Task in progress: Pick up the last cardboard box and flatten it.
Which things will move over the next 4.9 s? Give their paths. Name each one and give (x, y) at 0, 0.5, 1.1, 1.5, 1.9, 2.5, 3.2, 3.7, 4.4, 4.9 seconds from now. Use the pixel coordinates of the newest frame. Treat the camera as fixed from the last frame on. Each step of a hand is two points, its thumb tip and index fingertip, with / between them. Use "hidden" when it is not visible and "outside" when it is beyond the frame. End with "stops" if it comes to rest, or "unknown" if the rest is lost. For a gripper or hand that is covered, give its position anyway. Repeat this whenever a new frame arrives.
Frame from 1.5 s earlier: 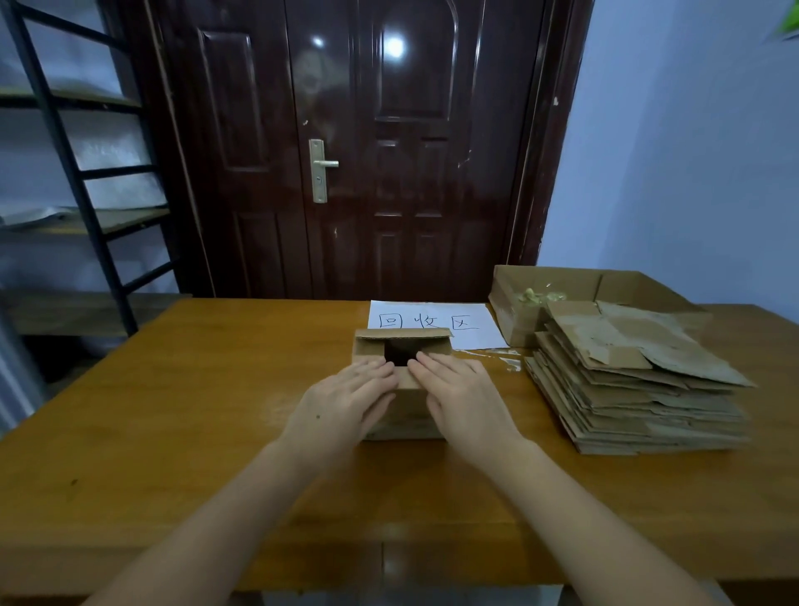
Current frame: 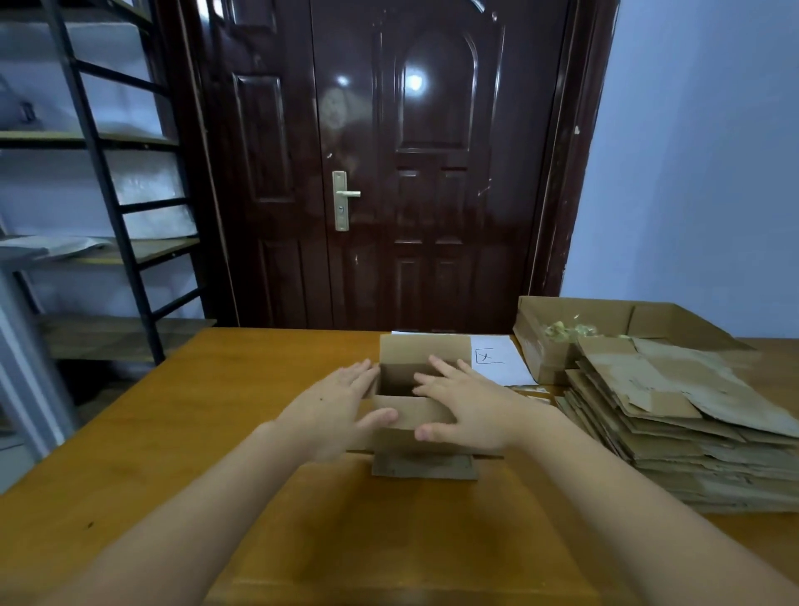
small brown cardboard box: (423, 410) (428, 408) (439, 407) (440, 401) (432, 397) (440, 397) (419, 374) (399, 380) (417, 443) (414, 444)
left hand: (399, 411)/(381, 361) (405, 410)/(384, 362) (416, 412)/(407, 396) (414, 414)/(406, 394) (408, 394)/(349, 338) (451, 404)/(437, 364) (375, 340)/(345, 309) (372, 378)/(349, 335) (406, 465)/(382, 402) (412, 461)/(386, 407)
right hand: (415, 428)/(412, 383) (431, 427)/(434, 394) (445, 429)/(459, 397) (467, 413)/(490, 359) (466, 399)/(520, 352) (420, 377)/(438, 346) (466, 348)/(460, 342) (432, 410)/(448, 339) (434, 450)/(451, 407) (437, 446)/(453, 406)

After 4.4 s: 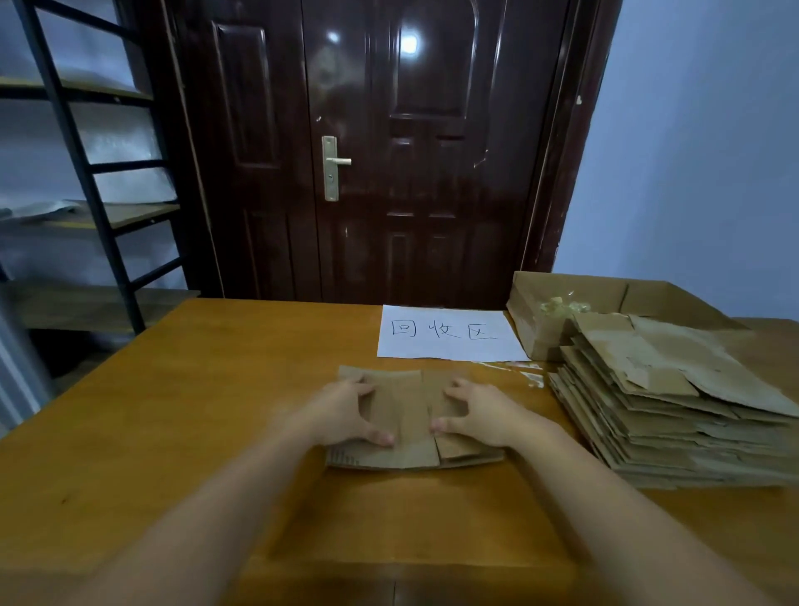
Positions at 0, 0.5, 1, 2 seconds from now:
small brown cardboard box: (409, 419) (406, 419) (491, 321) (657, 395)
left hand: (399, 440)/(374, 377) (405, 437)/(378, 381) (499, 343)/(448, 292) (663, 411)/(625, 380)
right hand: (427, 425)/(445, 382) (430, 421)/(447, 381) (525, 321)/(543, 278) (707, 395)/(703, 385)

